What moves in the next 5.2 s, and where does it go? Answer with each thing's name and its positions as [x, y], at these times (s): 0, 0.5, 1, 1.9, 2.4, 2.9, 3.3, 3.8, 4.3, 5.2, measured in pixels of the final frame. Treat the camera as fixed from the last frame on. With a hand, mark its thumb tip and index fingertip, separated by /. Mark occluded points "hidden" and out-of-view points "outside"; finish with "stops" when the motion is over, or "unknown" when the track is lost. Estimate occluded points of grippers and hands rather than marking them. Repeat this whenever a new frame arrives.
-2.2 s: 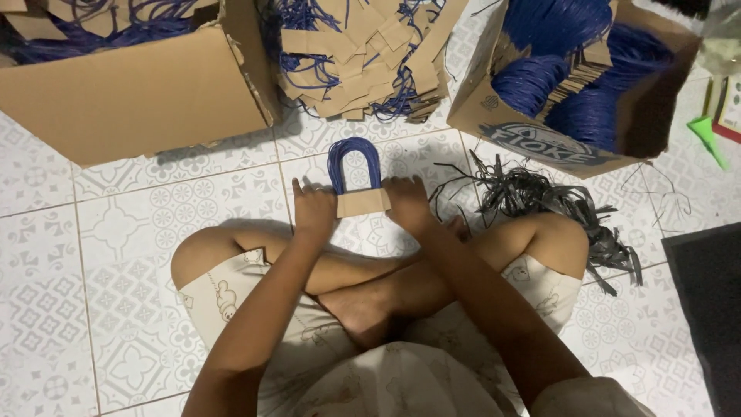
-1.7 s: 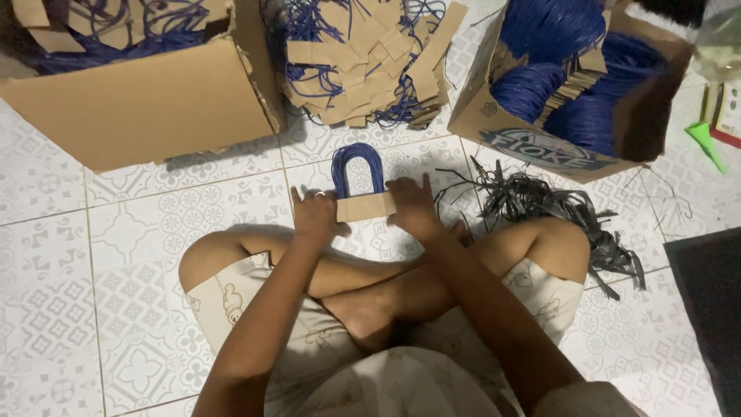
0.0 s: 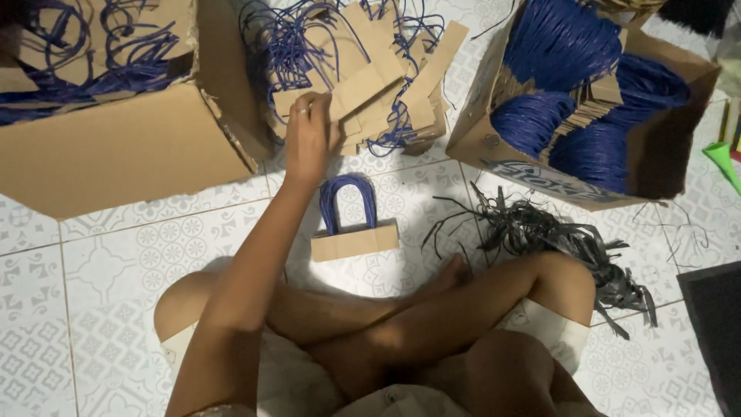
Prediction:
single blue cord handle with cardboard strip: [364, 85] [354, 225] [358, 245] hidden hidden hidden hidden hidden hidden hidden
left hand: [331, 120]/[327, 97] [326, 244]/[324, 221] [336, 266]/[330, 245] [344, 260]/[308, 225] [324, 236]/[307, 237] [335, 243]/[311, 239] [355, 274]/[305, 223] [336, 268]/[320, 240] [343, 276]/[315, 236] [379, 274]/[380, 236]

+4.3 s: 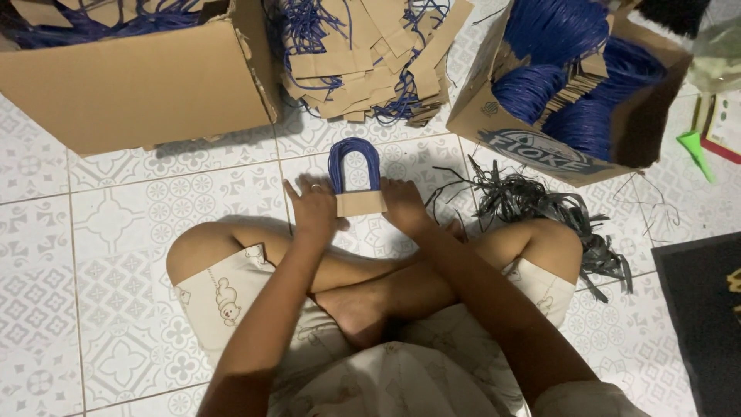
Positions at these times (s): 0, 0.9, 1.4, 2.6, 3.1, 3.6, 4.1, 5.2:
left hand: [347, 226]/[322, 187] [379, 231]/[382, 193] [378, 236]/[381, 197] [377, 238]/[380, 199] [377, 239]/[381, 201] [376, 239]/[381, 199] [376, 241]/[380, 198] [375, 239]/[382, 192]
right hand: [388, 207]/[383, 186] [356, 163]/[346, 129] [352, 162]/[334, 141] [340, 179]/[344, 182] [342, 181]/[349, 186] [348, 157]/[342, 155] [354, 158]/[357, 159] [371, 156]/[396, 143]

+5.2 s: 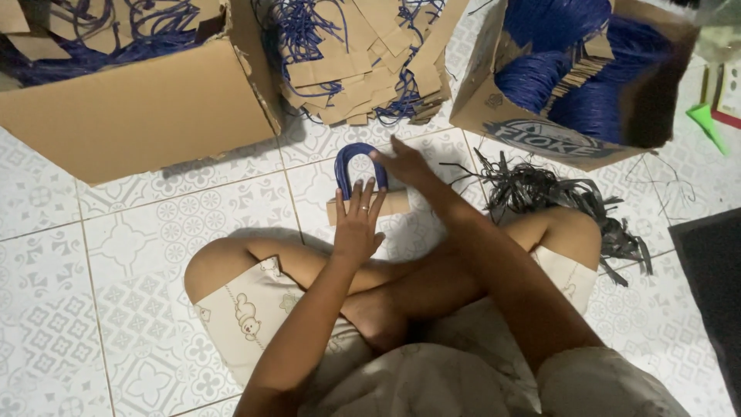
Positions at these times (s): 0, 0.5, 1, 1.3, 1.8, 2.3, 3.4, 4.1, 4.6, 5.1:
single blue cord handle with cardboard strip: [326, 70] [326, 70] [326, 70] [326, 70] [326, 70] [326, 70] [333, 66] [359, 75] [361, 197] [358, 210]
left hand: [381, 237]/[384, 189] [346, 237]/[319, 182] [336, 218]/[324, 199] [337, 223]/[322, 198] [326, 183]/[298, 188] [332, 198]/[311, 196] [315, 101]/[304, 67] [331, 111]/[315, 82] [337, 215]/[327, 192] [337, 225]/[328, 199]
right hand: [370, 154]/[394, 139] [385, 212]/[402, 168] [389, 215]/[384, 187] [392, 215]/[385, 187] [401, 162]/[411, 171] [377, 176]/[392, 188] [402, 173]/[400, 169] [397, 160]/[400, 154] [395, 187]/[392, 171] [387, 202]/[386, 185]

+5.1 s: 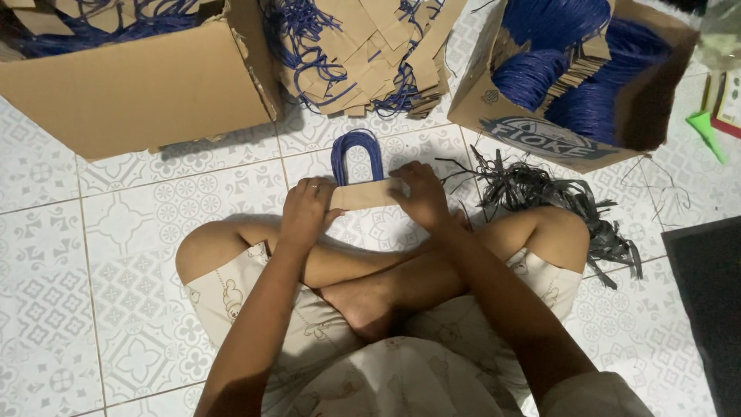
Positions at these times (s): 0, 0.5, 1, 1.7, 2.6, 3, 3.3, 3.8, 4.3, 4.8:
left hand: [341, 213]/[333, 187] [339, 214]/[332, 187] [337, 217]/[329, 192] [337, 217]/[331, 195] [346, 214]/[333, 185] [320, 173]/[303, 180] [328, 175]/[313, 185] [329, 179]/[311, 188] [342, 217]/[326, 181] [343, 216]/[324, 192]
right hand: [392, 191]/[391, 175] [387, 209]/[386, 183] [385, 208]/[387, 186] [384, 207]/[388, 192] [379, 202]/[387, 175] [395, 167]/[408, 167] [401, 158]/[392, 171] [378, 169]/[401, 167] [384, 206]/[383, 172] [382, 210]/[382, 181]

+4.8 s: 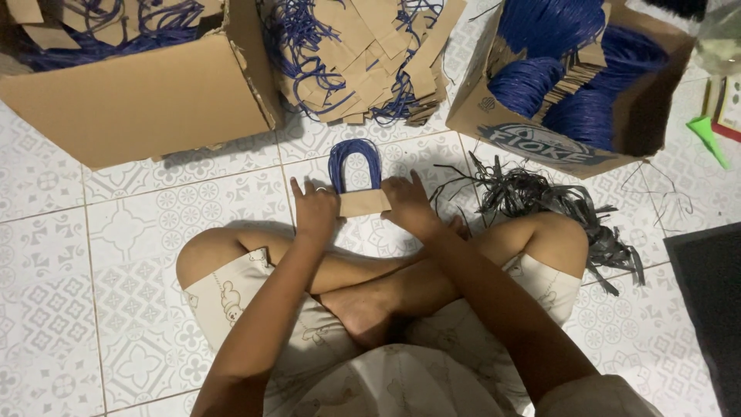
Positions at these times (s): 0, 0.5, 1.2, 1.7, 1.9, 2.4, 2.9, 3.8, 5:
left hand: [344, 225]/[326, 201] [343, 225]/[324, 198] [337, 218]/[328, 198] [339, 222]/[326, 194] [341, 222]/[326, 195] [371, 233]/[327, 196] [352, 175]/[322, 155] [360, 183]/[315, 163] [347, 225]/[330, 197]
right hand: [384, 218]/[384, 190] [384, 217]/[386, 184] [390, 213]/[384, 193] [387, 214]/[380, 191] [390, 214]/[384, 193] [378, 234]/[387, 183] [365, 162]/[384, 147] [387, 162]/[405, 141] [386, 220]/[386, 191]

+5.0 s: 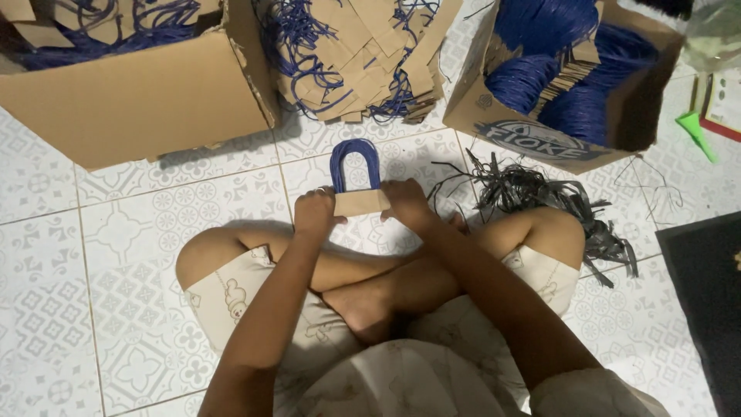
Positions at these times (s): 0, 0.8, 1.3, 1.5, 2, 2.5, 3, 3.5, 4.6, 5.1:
left hand: [342, 223]/[325, 195] [340, 223]/[325, 195] [341, 218]/[322, 189] [343, 220]/[324, 191] [343, 218]/[328, 196] [343, 222]/[325, 196] [342, 221]/[326, 195] [359, 226]/[320, 176] [322, 181]/[310, 191] [322, 175]/[308, 180]
right hand: [381, 218]/[380, 188] [379, 242]/[378, 198] [372, 218]/[374, 183] [373, 222]/[385, 175] [368, 224]/[381, 189] [389, 203]/[385, 194] [392, 199]/[384, 189] [380, 226]/[378, 169] [385, 167]/[393, 184] [396, 162]/[411, 165]

